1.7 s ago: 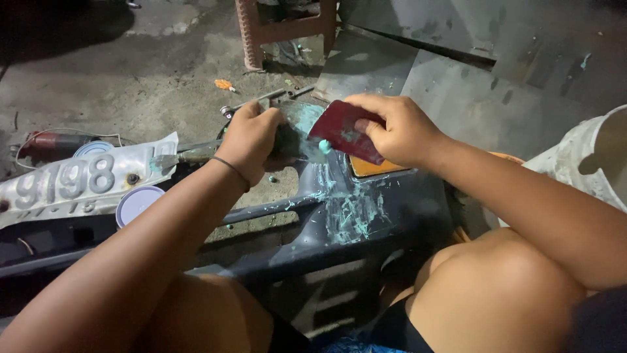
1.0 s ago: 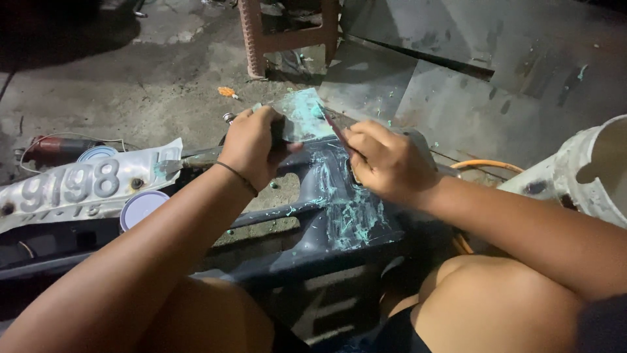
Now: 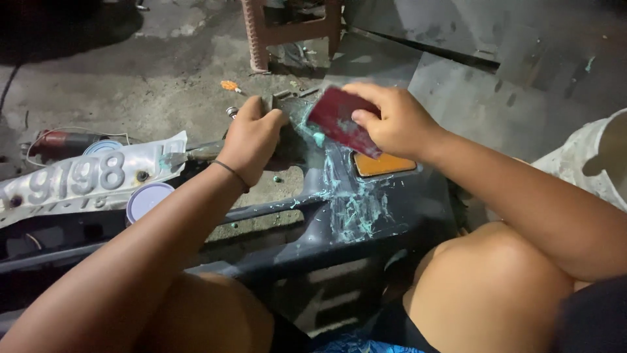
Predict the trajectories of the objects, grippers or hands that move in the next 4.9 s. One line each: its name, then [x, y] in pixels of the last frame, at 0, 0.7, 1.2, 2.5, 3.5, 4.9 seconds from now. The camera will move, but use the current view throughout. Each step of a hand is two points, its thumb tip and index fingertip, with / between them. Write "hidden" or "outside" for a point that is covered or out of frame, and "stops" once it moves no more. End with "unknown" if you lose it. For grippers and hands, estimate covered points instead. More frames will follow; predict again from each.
red plastic spreader: [344, 121] [333, 94] [308, 108] [317, 130] [356, 91] [309, 113]
metal putty scraper with teal filler: [297, 127] [278, 102] [258, 94] [250, 103] [273, 94] [273, 110]
left hand: [284, 117]/[279, 119] [262, 100]/[252, 95] [235, 97]/[230, 88] [239, 101]/[234, 95] [251, 95]/[247, 79] [252, 109]/[247, 105]
right hand: [356, 117]/[341, 93] [345, 100]/[344, 78] [317, 121]/[315, 120] [325, 126]/[308, 102] [367, 93]/[364, 65] [318, 126]/[312, 117]

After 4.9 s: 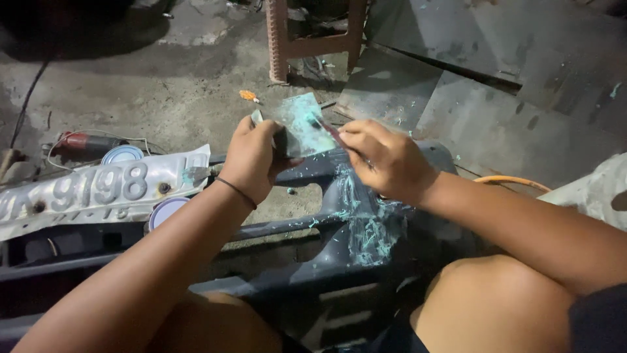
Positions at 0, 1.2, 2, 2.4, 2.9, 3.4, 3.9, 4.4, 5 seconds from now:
red plastic spreader: [337, 135] [367, 151] [349, 146] [396, 114] [377, 132] [359, 148] [376, 125] [355, 139] [375, 117]
metal putty scraper with teal filler: [297, 127] [312, 156] [306, 126] [314, 117] [322, 147] [312, 150] [306, 123] [301, 111] [309, 134]
left hand: [277, 126]/[271, 121] [307, 143]/[299, 139] [285, 121]/[279, 122] [301, 112]/[299, 96] [309, 137]/[305, 132] [302, 130]/[294, 129] [292, 116]/[284, 113] [279, 111]/[271, 103] [292, 120]/[276, 121]
right hand: [345, 148]/[340, 140] [372, 152]/[364, 125] [351, 159]/[353, 156] [412, 116]/[421, 92] [389, 130]/[385, 103] [370, 146]/[358, 121] [386, 128]/[384, 103] [370, 154]/[361, 152] [396, 115]/[385, 83]

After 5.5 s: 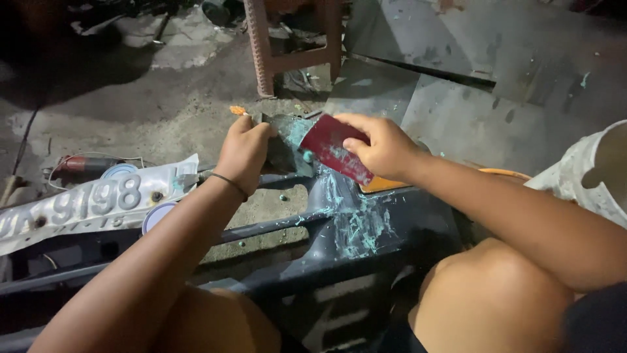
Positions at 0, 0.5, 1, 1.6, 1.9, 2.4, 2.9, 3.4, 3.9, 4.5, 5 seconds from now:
red plastic spreader: [337, 148] [330, 132] [335, 176] [342, 144] [323, 182] [330, 143] [364, 110] [347, 134] [334, 153] [349, 166] [348, 108]
metal putty scraper with teal filler: [288, 144] [293, 139] [275, 104] [294, 150] [256, 117] [289, 135] [284, 116] [297, 142] [280, 121] [285, 91] [292, 126]
left hand: [275, 130]/[268, 131] [278, 132]/[270, 134] [256, 105]/[250, 98] [281, 142]/[275, 143] [237, 119]/[227, 117] [283, 162]/[270, 140] [271, 115]/[266, 101] [279, 133]/[277, 123] [271, 120]/[264, 117] [263, 96]/[260, 100] [275, 118]/[270, 117]
right hand: [342, 146]/[332, 120] [342, 143]/[331, 124] [356, 192]/[349, 183] [351, 141]/[339, 116] [328, 181]/[309, 161] [335, 150]/[329, 144] [370, 131]/[358, 109] [360, 125]/[343, 106] [345, 153]/[331, 129] [353, 176]/[353, 163] [366, 102]/[353, 72]

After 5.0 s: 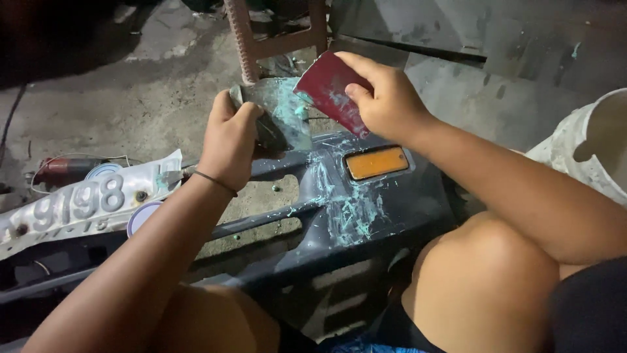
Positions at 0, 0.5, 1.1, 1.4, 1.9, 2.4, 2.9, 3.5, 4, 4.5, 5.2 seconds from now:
red plastic spreader: [334, 93] [310, 154] [305, 125] [313, 139] [330, 117] [325, 125] [319, 129] [350, 89] [338, 134] [329, 109] [341, 128]
metal putty scraper with teal filler: [276, 116] [252, 108] [256, 107] [239, 87] [281, 132] [264, 115] [274, 108] [281, 127] [288, 139] [280, 121] [273, 105]
left hand: [257, 108]/[252, 107] [236, 105]/[230, 99] [232, 111]/[232, 108] [218, 94]/[211, 79] [264, 122]/[262, 117] [252, 109]/[247, 102] [251, 109]/[247, 115] [264, 115]/[256, 117] [276, 126]/[268, 129] [261, 120]/[254, 121] [253, 105]/[248, 92]
right hand: [352, 86]/[337, 54] [318, 146]/[292, 129] [310, 140]/[315, 136] [323, 139]/[317, 124] [343, 109]/[326, 89] [330, 122]/[315, 94] [328, 141]/[327, 140] [368, 83]/[357, 58] [346, 125]/[331, 106] [339, 115]/[342, 100] [358, 134]/[347, 124]

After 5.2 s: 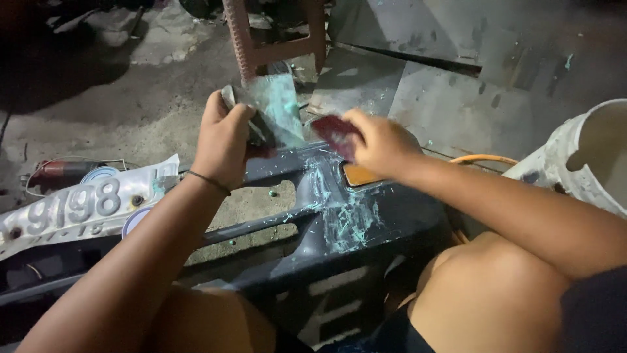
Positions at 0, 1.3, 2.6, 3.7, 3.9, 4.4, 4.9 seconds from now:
red plastic spreader: [337, 135] [316, 118] [316, 139] [340, 99] [318, 117] [307, 146] [306, 136]
metal putty scraper with teal filler: [269, 112] [270, 126] [269, 139] [266, 126] [268, 137] [257, 139] [266, 120]
left hand: [250, 111]/[245, 98] [253, 122]/[247, 123] [264, 127]/[257, 129] [245, 117]/[242, 115] [250, 126]/[246, 125] [247, 130]/[241, 132] [244, 119]/[239, 117]
right hand: [354, 141]/[342, 131] [325, 125]/[319, 105] [320, 136]/[312, 113] [354, 93]/[350, 70] [326, 111]/[320, 93] [314, 141]/[301, 123] [316, 150]/[315, 146]

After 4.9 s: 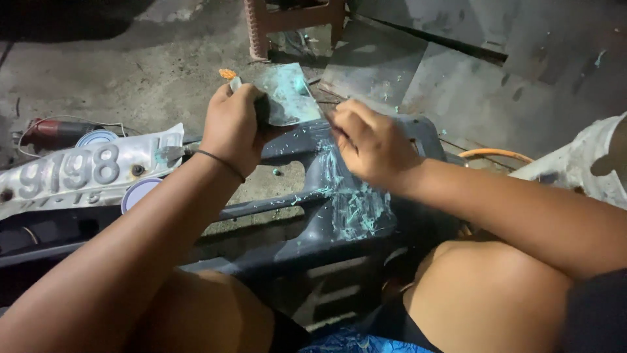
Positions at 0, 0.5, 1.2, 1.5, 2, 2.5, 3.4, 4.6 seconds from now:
red plastic spreader: [326, 117] [374, 91] [350, 143] [365, 104] [346, 151] [387, 153] [393, 214] [373, 209]
metal putty scraper with teal filler: [282, 96] [280, 89] [293, 113] [288, 117] [278, 90] [264, 152] [305, 231] [324, 237]
left hand: [259, 92]/[253, 90] [258, 80]/[256, 79] [283, 100]/[277, 100] [274, 105]/[266, 101] [277, 135]/[257, 91] [237, 153]/[233, 137] [293, 243]/[285, 229] [315, 243]/[310, 229]
right hand: [335, 133]/[335, 129] [392, 87]/[392, 59] [358, 135]/[343, 115] [378, 108]/[377, 87] [353, 160]/[356, 156] [406, 151]/[398, 117] [399, 224]/[416, 199] [380, 213]/[386, 196]

